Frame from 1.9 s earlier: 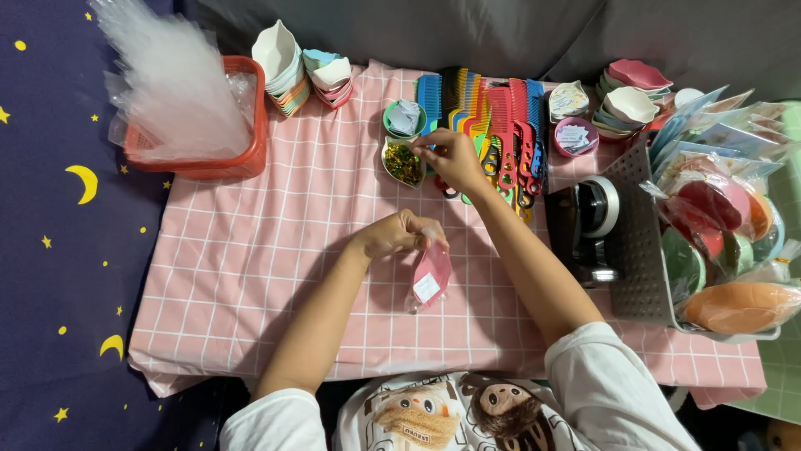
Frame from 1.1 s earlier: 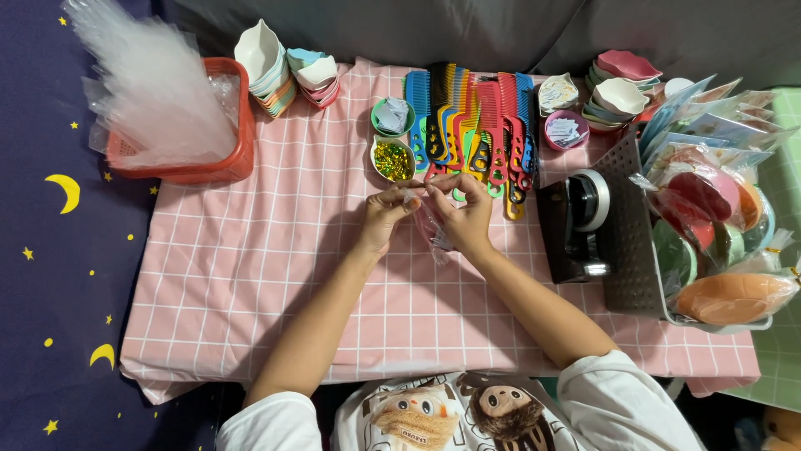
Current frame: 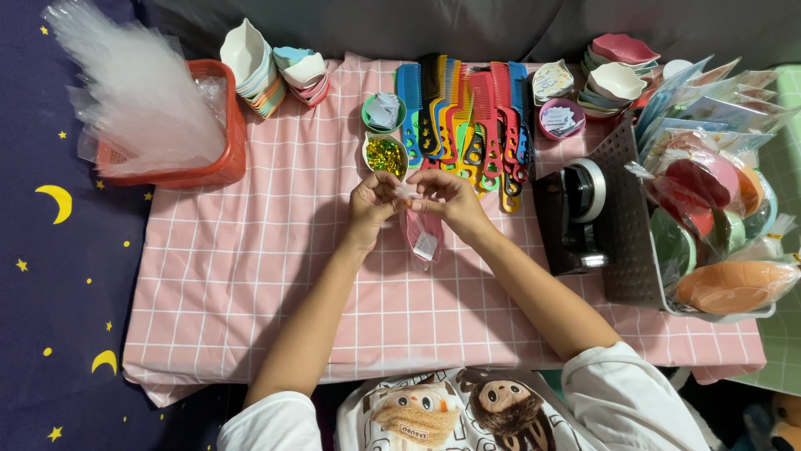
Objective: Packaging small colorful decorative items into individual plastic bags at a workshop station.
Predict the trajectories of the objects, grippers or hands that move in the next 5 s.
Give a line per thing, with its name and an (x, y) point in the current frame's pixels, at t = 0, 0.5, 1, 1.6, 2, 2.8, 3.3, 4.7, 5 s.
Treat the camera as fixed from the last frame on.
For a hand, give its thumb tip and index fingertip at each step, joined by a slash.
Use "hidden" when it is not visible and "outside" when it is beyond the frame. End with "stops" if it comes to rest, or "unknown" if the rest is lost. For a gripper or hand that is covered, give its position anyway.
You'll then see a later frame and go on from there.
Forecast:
left hand: (414, 199)/(398, 183) (419, 206)/(401, 189) (418, 195)/(404, 191) (411, 191)/(421, 195) (406, 191)/(413, 191) (409, 189)/(409, 191) (412, 193)/(411, 191) (410, 199)/(403, 189) (403, 186)/(411, 185)
right hand: (407, 206)/(411, 182) (414, 209)/(403, 187) (407, 203)/(401, 188) (407, 195)/(406, 186) (407, 199)/(404, 190) (417, 189)/(416, 185) (416, 189)/(417, 185) (407, 198)/(410, 183) (420, 184)/(420, 176)

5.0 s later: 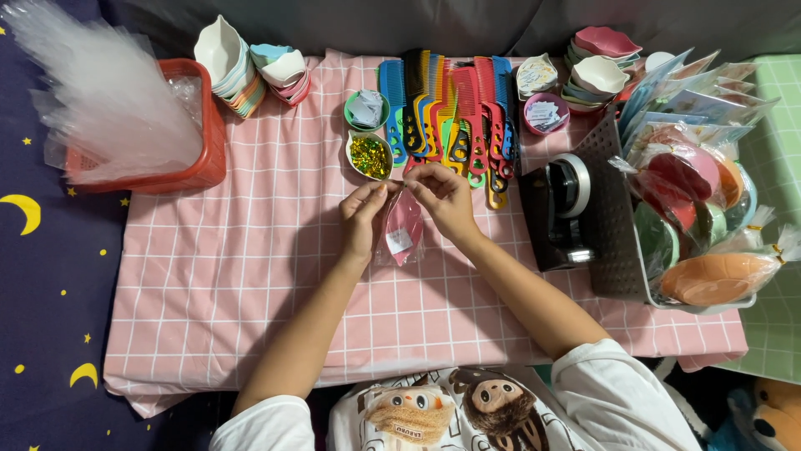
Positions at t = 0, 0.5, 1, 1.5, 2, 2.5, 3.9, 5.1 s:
pink leaf dish in clear bag: (402, 228) (407, 231) (417, 239) (471, 264) outside (655, 175) (646, 177) (646, 177)
gold twist tie: (394, 184) (405, 195) (416, 209) (457, 237) outside hidden hidden hidden
left hand: (388, 185)/(396, 183) (411, 203)/(410, 199) (412, 203)/(409, 210) (430, 214)/(443, 228) (455, 253)/(458, 221) (455, 256)/(457, 228) (322, 279)/(280, 241) (78, 170)/(98, 129)
right hand: (405, 182)/(406, 175) (404, 195)/(407, 194) (412, 247)/(426, 184) (493, 274)/(483, 236) outside (701, 195)/(714, 153) (443, 259)/(455, 214) (447, 262)/(456, 217)

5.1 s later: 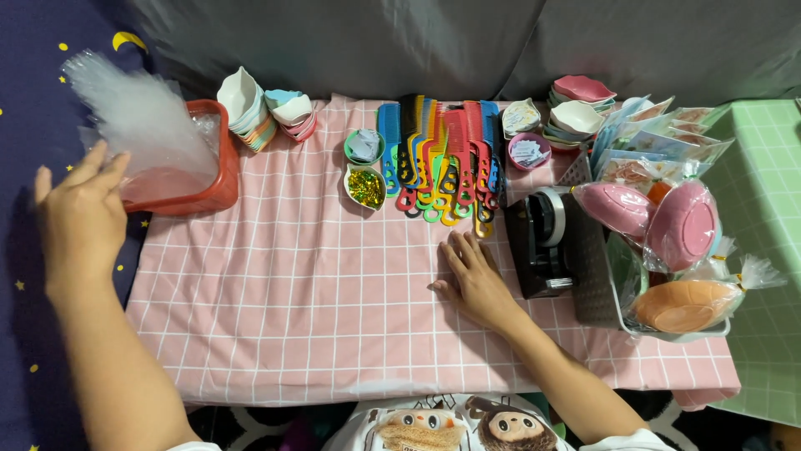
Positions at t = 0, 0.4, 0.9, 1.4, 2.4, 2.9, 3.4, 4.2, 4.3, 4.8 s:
clear plastic bag: hidden (149, 174) (424, 267) (438, 267) (424, 284) (415, 293) (418, 288) stops
light blue leaf dish: (282, 98) (282, 98) (282, 98) (282, 98) (282, 98) (282, 98) (282, 98) (282, 98) (293, 96) (305, 71)
left hand: (107, 191)/(128, 158) (82, 198)/(108, 145) (406, 262)/(428, 211) (420, 240)/(419, 211) (414, 254)/(409, 247) (414, 252)/(404, 250) (413, 252)/(408, 244) (280, 107)/(287, 100) (280, 105)/(288, 95) (296, 87)/(301, 83)
right hand: (434, 285)/(444, 243) (433, 285)/(444, 243) (466, 250)/(452, 236) (459, 239)/(457, 237) (435, 242)/(431, 225) (427, 255)/(433, 257) (434, 245)/(442, 251) stops

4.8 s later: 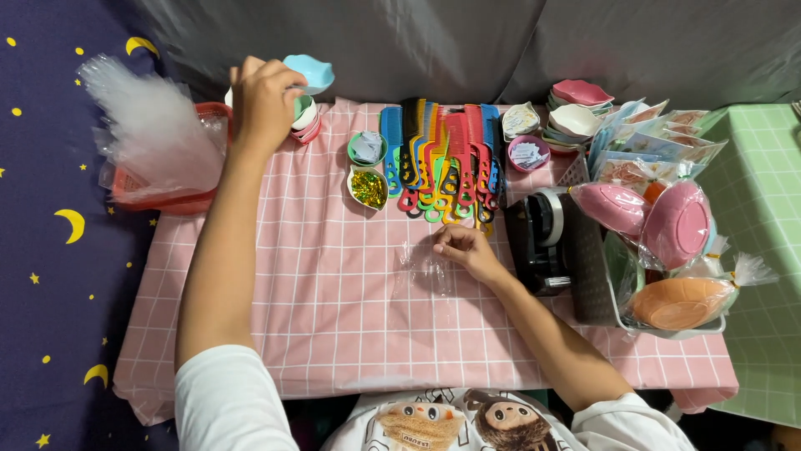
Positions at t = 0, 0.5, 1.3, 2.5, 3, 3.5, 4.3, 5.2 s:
clear plastic bag: (423, 283) (417, 277) (427, 287) (428, 299) (435, 297) (439, 290) (444, 289) (413, 283)
light blue leaf dish: (308, 74) (418, 176) (435, 244) (450, 235) (453, 224) (465, 217) (441, 227) (428, 227)
left hand: (299, 91)/(305, 86) (405, 210)/(410, 207) (407, 235)/(417, 234) (427, 271)/(432, 259) (420, 255)/(413, 257) (424, 260)/(418, 264) (427, 264)/(422, 260) (416, 236)/(412, 212)
right hand: (434, 248)/(442, 253) (439, 237)/(444, 245) (442, 242)/(439, 239) (453, 229)/(452, 239) (458, 222)/(454, 229) (470, 210)/(473, 199) (452, 229)/(466, 196) (441, 241)/(451, 197)

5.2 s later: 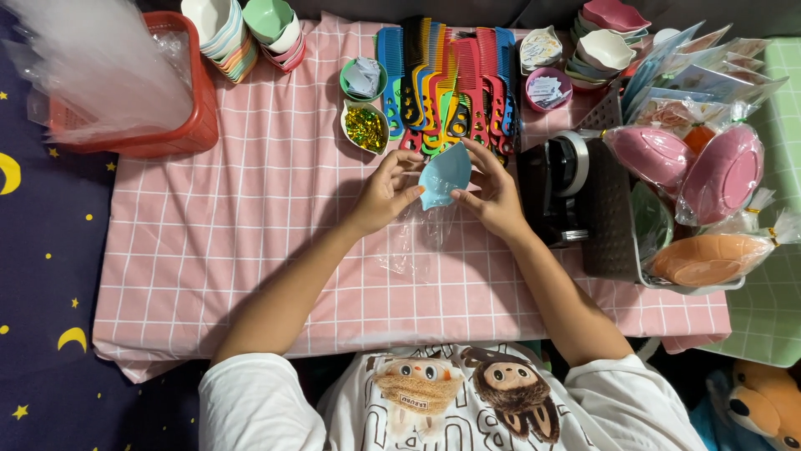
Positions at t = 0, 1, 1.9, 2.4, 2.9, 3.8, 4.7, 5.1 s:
clear plastic bag: (419, 236) (377, 203) (342, 158) (344, 162) (361, 184) (438, 201) (446, 206) (444, 203)
light blue leaf dish: (444, 175) (402, 163) (327, 118) (327, 120) (363, 132) (440, 151) (442, 165) (443, 169)
small white paper label: hidden hidden (364, 75) (407, 66) (458, 120) (473, 125) (449, 158) (443, 172)
left hand: (423, 184)/(419, 156) (389, 157)/(397, 136) (311, 125)/(308, 105) (311, 126)/(307, 106) (346, 131)/(344, 108) (428, 149)/(429, 125) (437, 163)/(435, 141) (435, 165)/(432, 143)
right hand: (451, 190)/(464, 139) (455, 170)/(450, 167) (363, 71)/(362, 70) (420, 55)/(426, 66) (475, 113)/(466, 114) (473, 126)/(484, 114) (461, 146)/(450, 144) (458, 146)/(448, 130)

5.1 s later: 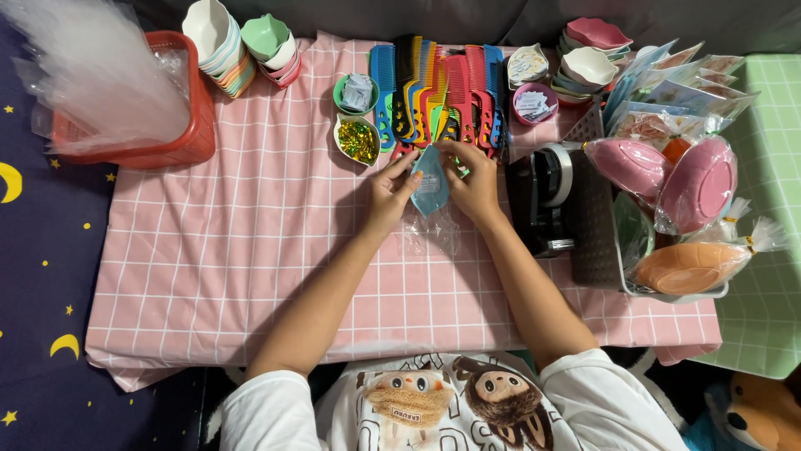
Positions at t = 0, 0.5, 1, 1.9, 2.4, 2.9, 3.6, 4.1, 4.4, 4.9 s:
clear plastic bag: (431, 215) (426, 215) (423, 214) (418, 208) (414, 188) (418, 187) (419, 194) (417, 198) stops
light blue leaf dish: (429, 183) (425, 194) (424, 202) (419, 206) (413, 193) (418, 193) (419, 201) (417, 205) stops
small white paper label: (429, 185) (425, 194) (424, 203) (418, 207) (412, 190) (414, 192) (419, 202) (417, 204) stops
left hand: (422, 179)/(419, 158) (418, 171)/(414, 147) (415, 168)/(412, 145) (416, 170)/(410, 145) (401, 160)/(397, 145) (411, 162)/(407, 151) (411, 162)/(413, 162) (423, 171)/(417, 163) (422, 171)/(417, 167) (412, 171)/(421, 168)
right hand: (443, 161)/(433, 145) (427, 165)/(428, 156) (431, 163)/(435, 164) (430, 162)/(441, 159) (431, 151)/(420, 147) (432, 151)/(419, 160) (434, 154)/(422, 161) (430, 159)/(416, 167) (428, 160)/(417, 166) (418, 169)/(409, 171)

